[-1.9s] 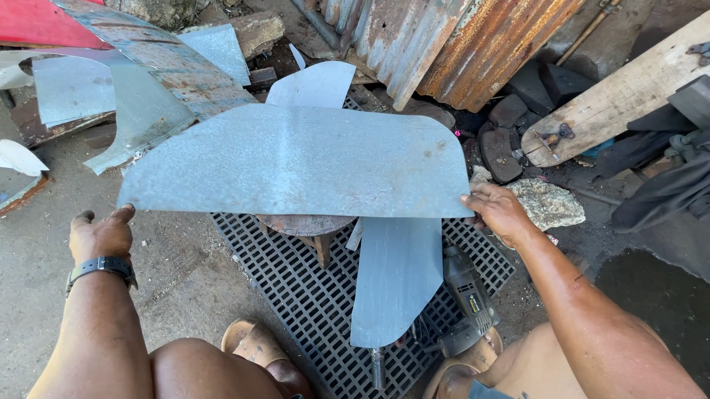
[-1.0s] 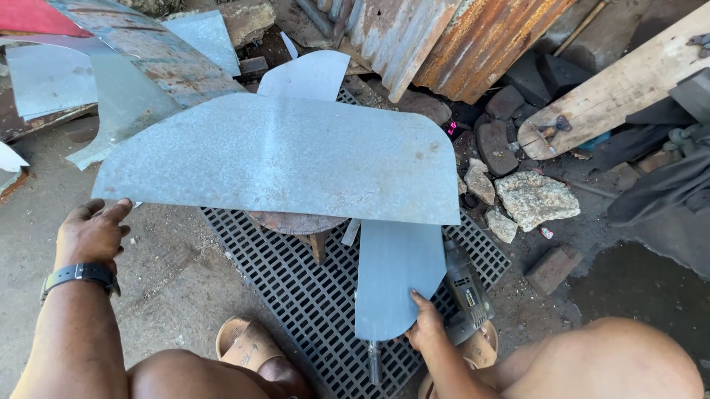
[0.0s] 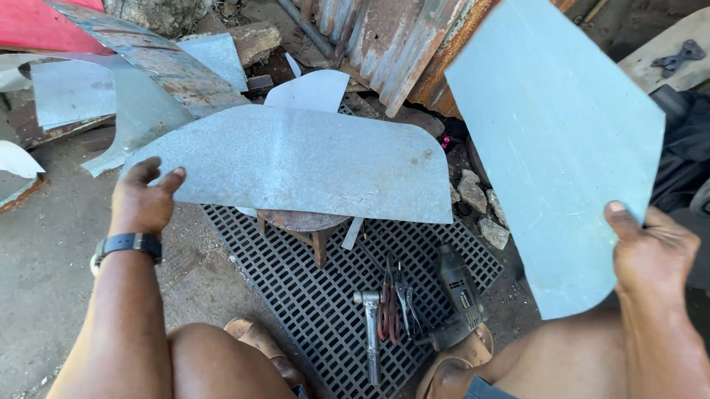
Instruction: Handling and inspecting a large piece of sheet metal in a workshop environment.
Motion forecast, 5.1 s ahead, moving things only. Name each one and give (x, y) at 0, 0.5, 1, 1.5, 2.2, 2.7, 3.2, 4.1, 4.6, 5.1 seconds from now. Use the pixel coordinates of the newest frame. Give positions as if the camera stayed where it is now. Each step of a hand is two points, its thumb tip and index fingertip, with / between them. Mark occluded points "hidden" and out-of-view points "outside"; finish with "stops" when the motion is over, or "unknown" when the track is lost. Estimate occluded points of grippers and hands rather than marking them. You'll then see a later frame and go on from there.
speckled galvanized metal panel: (297, 163) (297, 163) (297, 163) (297, 163) (297, 163) (297, 163) (297, 163) (230, 169) (279, 174) (302, 211)
smooth pale blue-grey metal panel: (555, 150) (439, 104) (306, 126) (167, 169) (225, 120) (360, 137) (505, 132) (467, 138) (334, 154) (315, 162)
left hand: (183, 171)/(160, 160) (220, 144)/(192, 123) (195, 142)/(208, 149) (111, 131)/(161, 119) (143, 148)/(138, 107) (267, 156)/(279, 158) (168, 148)/(165, 150) (170, 215)/(161, 234) (114, 201)/(139, 227) (144, 215)/(137, 210)
right hand: (611, 205)/(624, 230) (564, 173)/(561, 156) (451, 209)/(443, 202) (411, 290)/(392, 272) (386, 276)/(375, 256) (462, 187)/(446, 172) (532, 152)/(528, 144) (473, 173)/(466, 168) (341, 183)/(343, 182) (316, 195)/(317, 200)

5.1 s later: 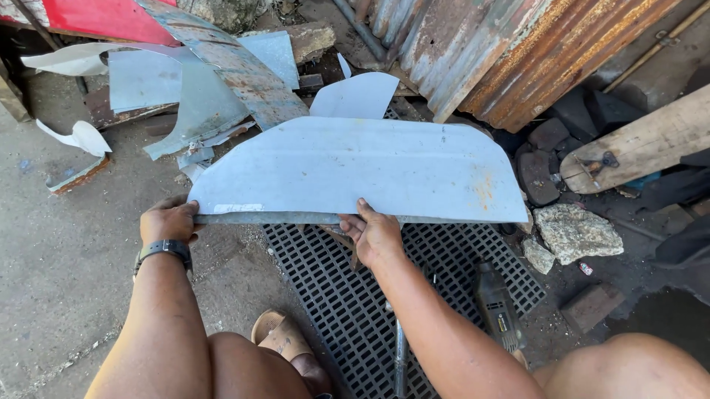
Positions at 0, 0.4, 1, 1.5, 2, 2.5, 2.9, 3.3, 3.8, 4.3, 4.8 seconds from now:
speckled galvanized metal panel: (349, 218) (355, 222) (358, 221) (354, 222) hidden hidden hidden hidden hidden hidden (385, 62)
smooth pale blue-grey metal panel: (364, 168) (359, 170) (357, 170) (357, 171) (355, 174) (359, 174) (359, 171) (357, 171) (359, 174) (359, 184) (362, 133)
left hand: (196, 205)/(189, 199) (198, 213)/(194, 201) (191, 205)/(190, 201) (181, 203)/(180, 204) (184, 213)/(174, 208) (190, 213)/(189, 208) (190, 211)/(187, 203) (196, 212)/(188, 202) (215, 190)/(197, 186) (207, 190)/(192, 194) (192, 165)/(170, 163)
right hand: (361, 202)/(360, 206) (381, 227)/(377, 242) (497, 219)/(515, 211) (500, 227)/(517, 217) (501, 232)/(515, 226) (504, 228)/(513, 212) (502, 225)/(518, 207) (501, 228)/(507, 212) (501, 205)/(501, 200) (505, 222)/(500, 216) (513, 190)/(521, 169)

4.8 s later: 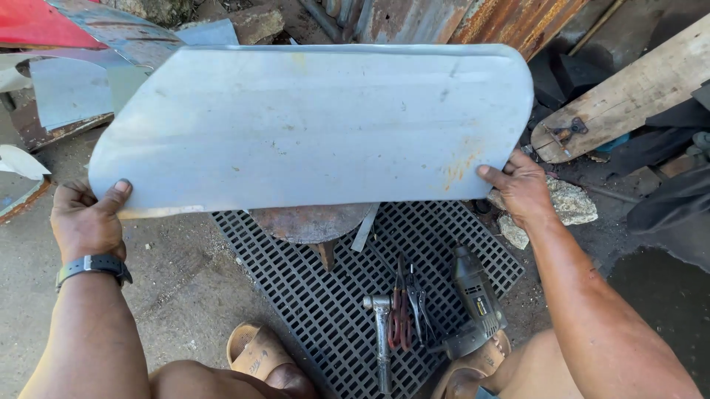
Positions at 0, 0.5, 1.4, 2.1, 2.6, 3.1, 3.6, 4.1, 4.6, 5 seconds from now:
speckled galvanized metal panel: (316, 49) (324, 83) (329, 135) (329, 115) (328, 112) (325, 105) (325, 131) (325, 130) (368, 147) (384, 134)
smooth pale blue-grey metal panel: (311, 127) (318, 146) (326, 172) (326, 164) (324, 163) (319, 158) (319, 172) (318, 172) (318, 179) (323, 171)
left hand: (127, 183)/(100, 185) (135, 192)/(110, 182) (155, 199)/(113, 200) (156, 190)/(106, 190) (152, 190)/(98, 191) (151, 189)/(99, 200) (150, 198)/(100, 205) (147, 196)/(97, 183) (145, 193)/(94, 174) (166, 174)/(125, 151)
right hand: (479, 171)/(486, 148) (476, 177)/(484, 161) (474, 189)/(495, 166) (477, 191)/(495, 163) (473, 191)/(492, 162) (472, 189)/(490, 166) (503, 167)/(518, 148) (511, 164)/(518, 155) (515, 167)/(521, 153) (514, 164)/(523, 145)

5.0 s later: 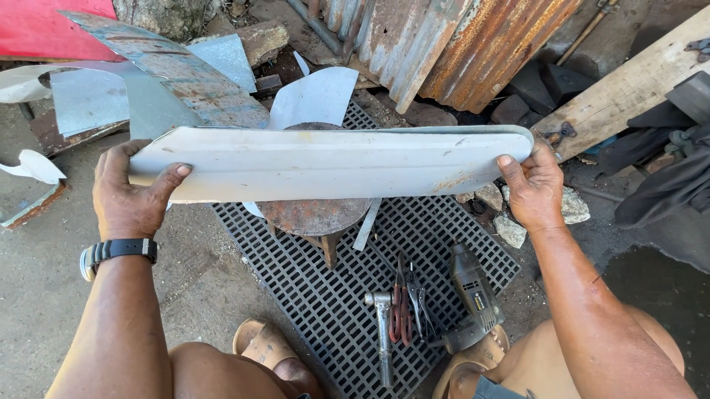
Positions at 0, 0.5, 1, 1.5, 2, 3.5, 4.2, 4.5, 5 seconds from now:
speckled galvanized metal panel: (383, 131) (378, 118) hidden hidden hidden hidden (322, 269) stops
smooth pale blue-grey metal panel: (327, 165) (331, 160) (333, 199) (323, 213) stops
left hand: (184, 168)/(147, 147) (191, 162)/(149, 158) (210, 188)/(175, 186) (250, 185)/(221, 150) (216, 190)/(198, 178) (153, 242)/(143, 235) (154, 237)/(141, 228) (152, 236)/(146, 226) (169, 272)/(145, 229)
right hand: (503, 159)/(511, 141) (501, 156)/(514, 142) (470, 169)/(478, 167) (459, 182)/(475, 179) (457, 190)/(471, 190) (454, 192)/(469, 171) (466, 277)/(480, 213) (465, 290)/(476, 222) (464, 287)/(490, 228)

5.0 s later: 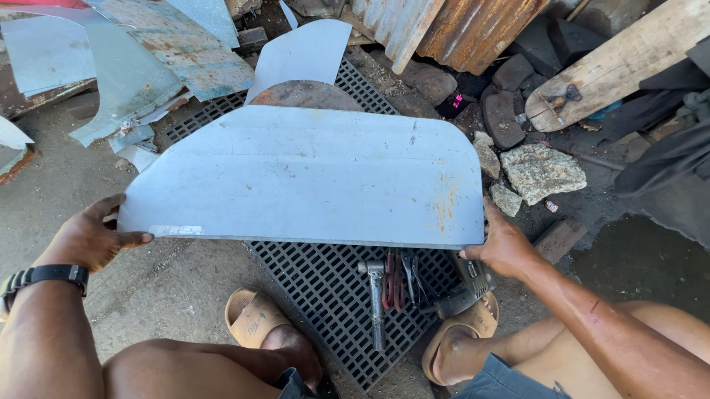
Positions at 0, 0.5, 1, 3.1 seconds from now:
left hand: (150, 242)/(121, 196) (140, 234)/(120, 197) (140, 239)/(123, 212) (136, 206)/(130, 198)
right hand: (460, 255)/(489, 195) (461, 249)/(486, 207) (470, 244)/(484, 211) (478, 210)/(475, 208)

